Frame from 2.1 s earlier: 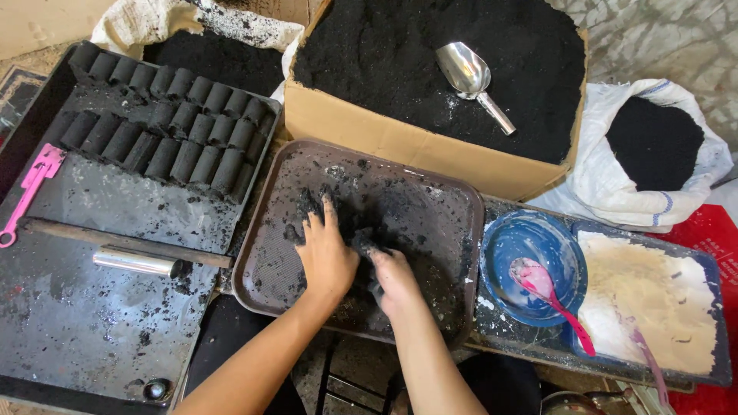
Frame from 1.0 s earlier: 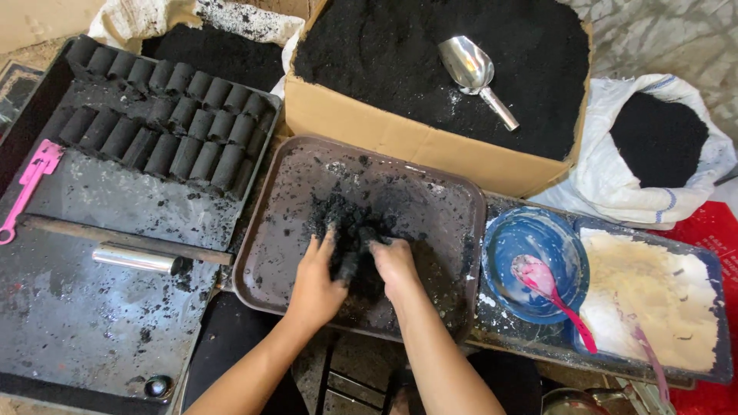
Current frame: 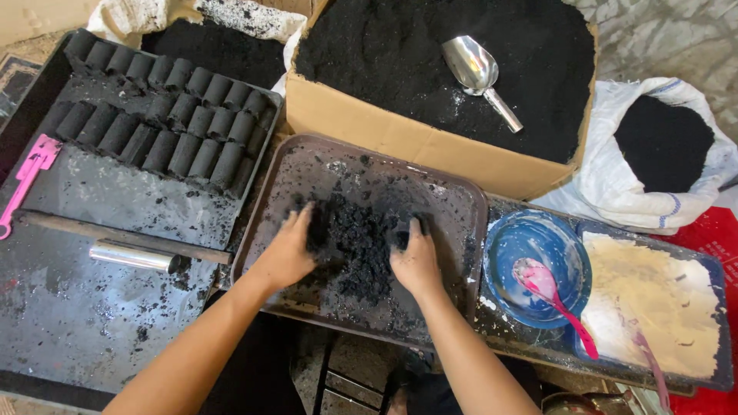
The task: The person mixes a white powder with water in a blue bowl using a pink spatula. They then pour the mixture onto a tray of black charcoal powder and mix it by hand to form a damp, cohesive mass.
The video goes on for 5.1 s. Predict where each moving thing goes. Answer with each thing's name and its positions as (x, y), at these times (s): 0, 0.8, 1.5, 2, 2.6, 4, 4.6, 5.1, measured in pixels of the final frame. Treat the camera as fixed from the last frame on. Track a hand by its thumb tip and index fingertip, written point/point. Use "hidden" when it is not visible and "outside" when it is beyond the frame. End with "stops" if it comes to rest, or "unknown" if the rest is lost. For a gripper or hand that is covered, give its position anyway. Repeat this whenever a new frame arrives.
left hand: (311, 260)/(312, 206) (322, 251)/(345, 213) (325, 231)/(347, 201) (316, 244)/(340, 216) (296, 276)/(328, 235) (302, 299)/(296, 234) (276, 293)/(311, 238) (307, 275)/(329, 223)
right hand: (391, 251)/(408, 229) (367, 266)/(359, 231) (377, 243)/(387, 204) (366, 262)/(359, 231) (387, 285)/(385, 253) (399, 287)/(427, 253) (406, 320)/(394, 276) (396, 299)/(398, 255)

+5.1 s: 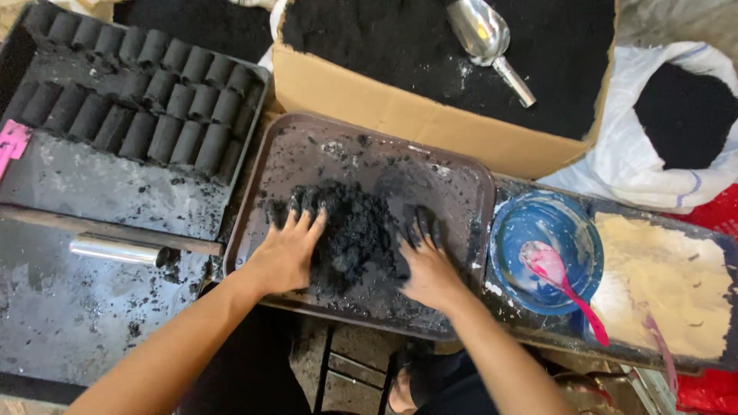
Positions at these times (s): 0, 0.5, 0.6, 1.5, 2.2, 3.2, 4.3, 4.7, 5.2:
damp black charcoal mixture: (354, 233) (364, 234) (362, 230) (351, 225) (359, 228) (366, 228) (360, 203) (359, 203) (362, 215)
handful of dry charcoal powder: hidden hidden hidden hidden hidden hidden outside outside (411, 39)
left hand: (301, 269)/(324, 211) (326, 272)/(340, 217) (320, 269)/(332, 211) (301, 253)/(323, 190) (334, 241)/(354, 201) (329, 252)/(354, 203) (344, 233)/(352, 201) (335, 230)/(353, 197) (334, 251)/(353, 199)
right hand: (398, 291)/(399, 244) (387, 282)/(389, 241) (390, 277)/(395, 237) (380, 254)/(382, 211) (377, 244)/(369, 208) (401, 167)/(402, 138) (404, 32)/(403, 16) (408, 15)/(412, 2) (397, 50)/(394, 30)

